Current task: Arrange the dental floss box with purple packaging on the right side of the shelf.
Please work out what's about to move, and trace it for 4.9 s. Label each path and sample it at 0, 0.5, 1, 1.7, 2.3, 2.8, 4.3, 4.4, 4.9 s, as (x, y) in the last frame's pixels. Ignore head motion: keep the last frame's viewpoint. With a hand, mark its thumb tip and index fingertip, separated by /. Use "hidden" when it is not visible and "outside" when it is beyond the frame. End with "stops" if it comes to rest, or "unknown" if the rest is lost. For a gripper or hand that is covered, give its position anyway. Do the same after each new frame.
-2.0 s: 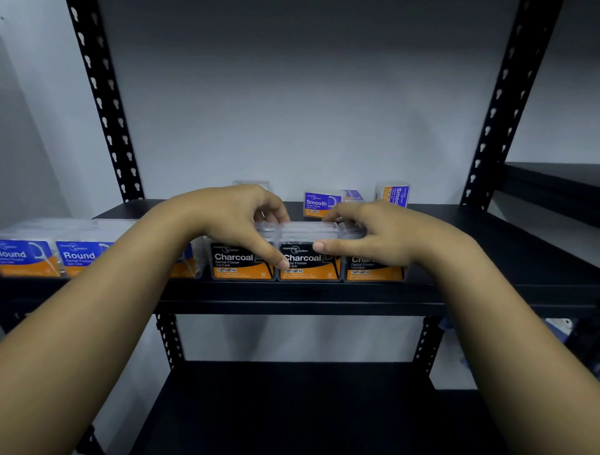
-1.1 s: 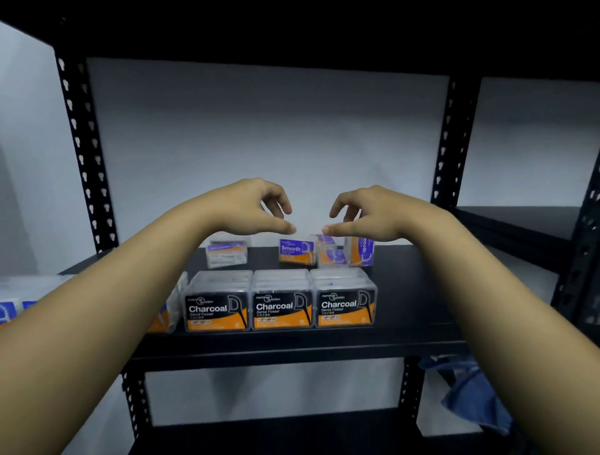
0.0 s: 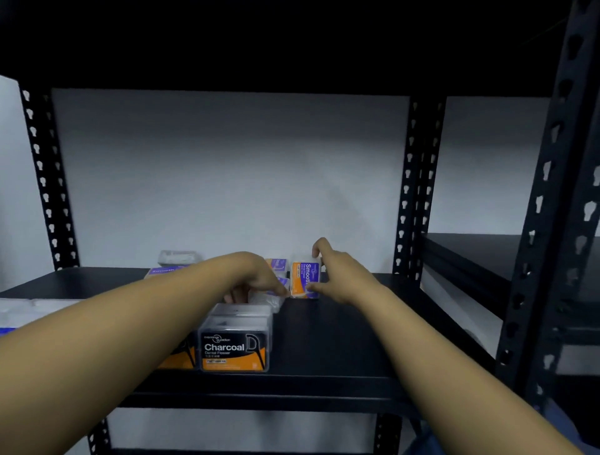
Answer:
purple Smooth floss box: (306, 280) (340, 284) (359, 305) (375, 316) (373, 320) (373, 324) (370, 331) stops
purple Smooth floss box: (269, 296) (291, 286) (309, 300) (319, 317) (316, 319) (315, 323) stops
left hand: (290, 293)/(253, 288) (288, 288)/(277, 273) (312, 296)/(309, 288) (327, 324)/(329, 316) (339, 333)/(334, 323) (341, 338)/(336, 328) (229, 249)/(235, 249) (225, 257)/(231, 250) (238, 271)/(247, 258)
right hand: (309, 287)/(317, 258) (335, 281)/(336, 256) (355, 303)/(348, 285) (372, 315)/(359, 293) (366, 319)/(357, 298) (362, 322)/(358, 300) (283, 265)/(286, 259) (279, 262)/(284, 258) (270, 265)/(292, 258)

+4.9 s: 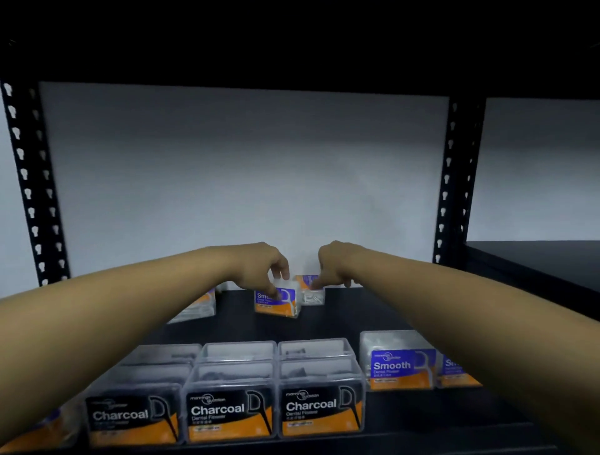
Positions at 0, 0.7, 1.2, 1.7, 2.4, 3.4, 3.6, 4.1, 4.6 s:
purple Smooth floss box: (457, 369) (457, 369) (457, 369) (457, 369) (457, 369) (457, 369) (457, 369) (458, 356) (456, 364)
purple Smooth floss box: (277, 299) (279, 303) (270, 294) (304, 279) (370, 291) (370, 317) (369, 321) (372, 325) (373, 324)
purple Smooth floss box: (310, 289) (309, 286) (318, 283) (380, 266) (535, 291) (559, 362) (566, 364) (579, 383) (579, 383)
left hand: (282, 296)/(286, 278) (276, 300)/(276, 288) (275, 303)/(275, 292) (314, 288)/(306, 280) (390, 304)/(388, 292) (383, 333)/(382, 320) (383, 342)/(382, 326) (378, 328)/(377, 316) (384, 305)/(373, 286)
right hand: (311, 285)/(334, 276) (305, 305)/(315, 295) (315, 286)/(319, 279) (371, 267)/(371, 263) (516, 295)/(501, 285) (548, 364)/(498, 338) (541, 369)/(488, 335) (468, 375)/(435, 340) (442, 340)/(417, 295)

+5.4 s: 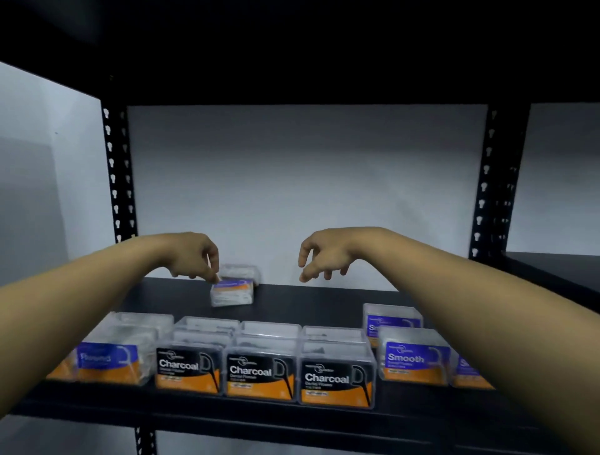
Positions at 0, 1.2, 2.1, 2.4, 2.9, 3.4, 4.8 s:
purple Smooth floss box: (232, 292) (220, 296) (214, 297) (213, 297) (213, 297) (214, 295) (365, 249)
purple Smooth floss box: (239, 274) (237, 275) (248, 280) (256, 283) (258, 287) (259, 287) (433, 236)
left hand: (215, 282)/(210, 275) (211, 296)/(202, 288) (204, 299)/(198, 289) (203, 299)/(197, 289) (204, 296)/(203, 284) (216, 301)/(224, 282) (379, 259)/(379, 237)
right hand: (301, 278)/(304, 269) (246, 281)/(243, 270) (245, 282)/(249, 273) (255, 290)/(240, 266) (250, 297)/(242, 278) (252, 299)/(244, 277) (419, 252)/(412, 232)

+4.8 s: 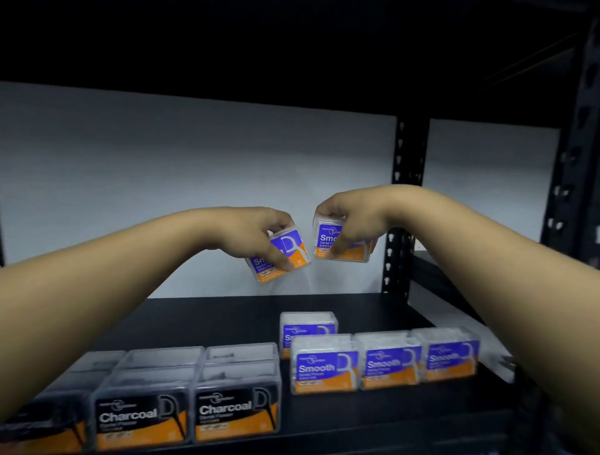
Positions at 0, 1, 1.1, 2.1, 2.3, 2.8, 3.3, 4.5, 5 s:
purple Smooth floss box: (389, 361) (389, 361) (389, 361) (389, 361) (389, 361) (390, 362) (385, 360) (399, 384) (400, 389)
purple Smooth floss box: (324, 365) (324, 365) (324, 365) (324, 365) (324, 365) (326, 372) (325, 372) (329, 397) (330, 405)
purple Smooth floss box: (308, 328) (308, 328) (308, 328) (311, 331) (316, 339) hidden hidden hidden hidden
purple Smooth floss box: (448, 356) (448, 356) (448, 356) (448, 356) (448, 356) (448, 362) (446, 366) (465, 386) (468, 393)
purple Smooth floss box: (278, 255) (366, 310) (362, 316) (365, 323) (365, 323) (374, 324) (370, 325) (382, 341) (384, 344)
purple Smooth floss box: (341, 239) (420, 305) (417, 310) (413, 323) hidden hidden hidden hidden hidden
left hand: (291, 265)/(293, 242) (380, 313)/(378, 295) (378, 321)/(378, 303) (337, 310)/(315, 317) (359, 309)/(331, 321) (381, 312)/(352, 323) (371, 321)/(352, 321) (382, 333)/(364, 344) (383, 337)/(363, 345)
right hand: (330, 256)/(325, 236) (417, 311)/(397, 294) (417, 318)/(394, 300) (392, 300)/(386, 317) (381, 302)/(372, 308) (378, 305)/(376, 320) (378, 317)/(379, 325) (388, 331)/(408, 347) (393, 335)/(407, 344)

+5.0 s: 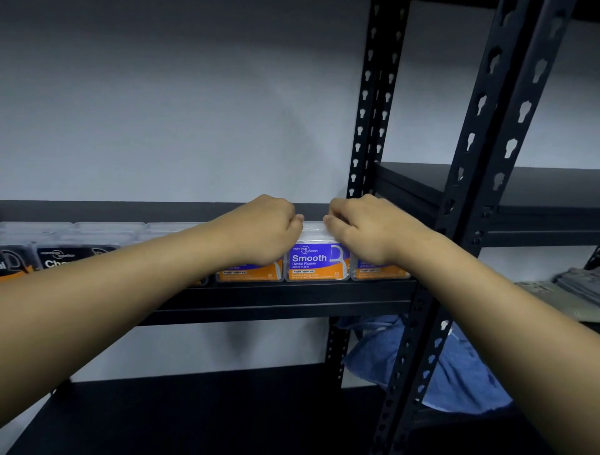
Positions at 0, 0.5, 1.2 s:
left hand: (310, 218)/(294, 228) (311, 218)/(296, 227) (287, 266)/(281, 229)
right hand: (321, 218)/(336, 228) (321, 220)/(335, 231) (311, 231)/(325, 232)

